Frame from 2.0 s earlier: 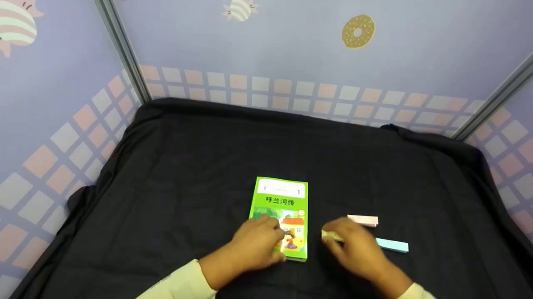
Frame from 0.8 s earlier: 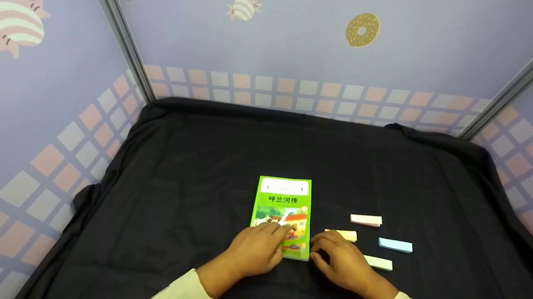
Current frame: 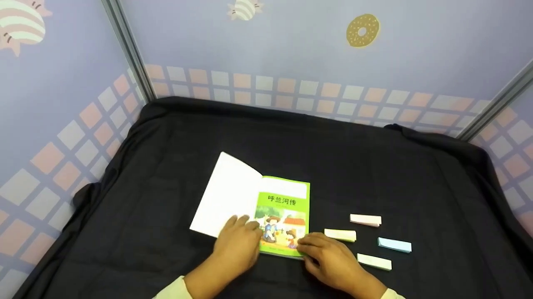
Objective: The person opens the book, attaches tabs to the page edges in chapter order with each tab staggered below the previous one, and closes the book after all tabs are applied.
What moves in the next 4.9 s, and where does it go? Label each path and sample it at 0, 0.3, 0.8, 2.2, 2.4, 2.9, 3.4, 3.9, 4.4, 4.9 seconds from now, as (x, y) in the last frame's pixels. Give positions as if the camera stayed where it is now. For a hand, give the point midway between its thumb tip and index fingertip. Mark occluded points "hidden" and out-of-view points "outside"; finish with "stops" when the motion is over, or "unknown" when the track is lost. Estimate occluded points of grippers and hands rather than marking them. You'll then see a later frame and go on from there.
left hand: (256, 233) (267, 244) (265, 222) (262, 243) (261, 232) (245, 205) (261, 248) (256, 211) (256, 223) (261, 236)
right hand: (298, 249) (298, 245) (303, 235) (302, 244) (303, 235) (301, 245) (301, 244) (299, 238) (301, 249) (300, 252)

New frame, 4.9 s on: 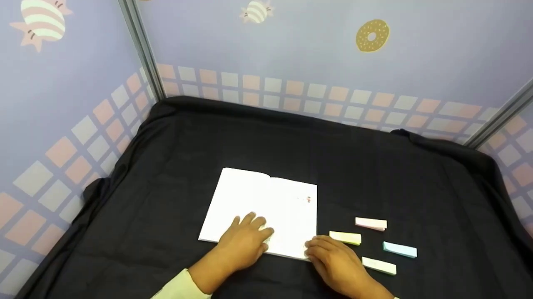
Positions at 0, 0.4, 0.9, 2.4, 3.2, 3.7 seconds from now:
pink sticky tab: (371, 223) (371, 223) (364, 221) (345, 201) (324, 187) (322, 187)
right hand: (305, 252) (357, 212) (356, 215) (337, 193) (313, 182) (312, 182)

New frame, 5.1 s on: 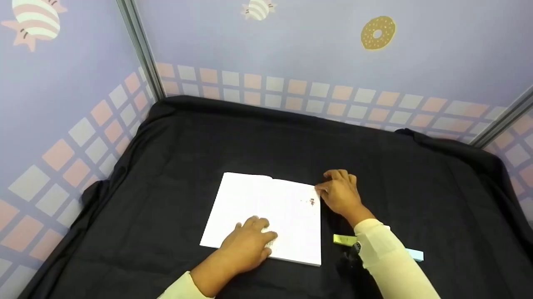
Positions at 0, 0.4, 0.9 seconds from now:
right hand: (314, 186) (317, 204) (322, 244)

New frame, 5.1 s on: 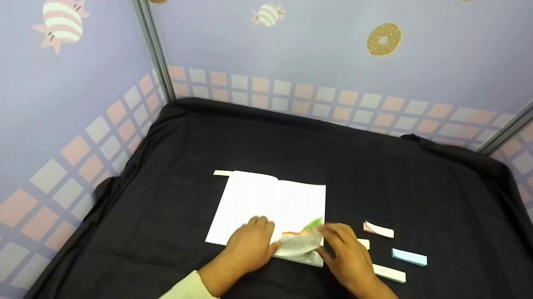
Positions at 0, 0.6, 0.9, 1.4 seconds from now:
left hand: (273, 227) (273, 237) (275, 221) (271, 238)

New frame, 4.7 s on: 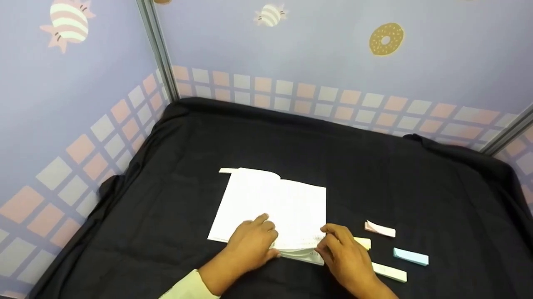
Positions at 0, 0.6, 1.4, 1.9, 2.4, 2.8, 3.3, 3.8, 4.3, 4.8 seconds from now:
left hand: (272, 244) (275, 213) (275, 216) (268, 234) (265, 206) (271, 236) (268, 208) (268, 233) (271, 233) (276, 220)
right hand: (317, 244) (311, 243) (313, 232) (312, 244) (311, 238) (312, 242) (312, 234) unknown

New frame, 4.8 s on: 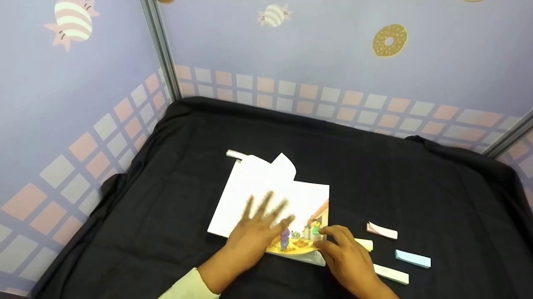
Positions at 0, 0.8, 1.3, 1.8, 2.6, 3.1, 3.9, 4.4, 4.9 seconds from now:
left hand: (278, 220) (271, 209) (270, 233) (276, 230) (267, 222) (267, 231) (271, 238) stops
right hand: (313, 243) (313, 242) (314, 245) (313, 238) (314, 246) (315, 253) (348, 233) (348, 234) (348, 238)

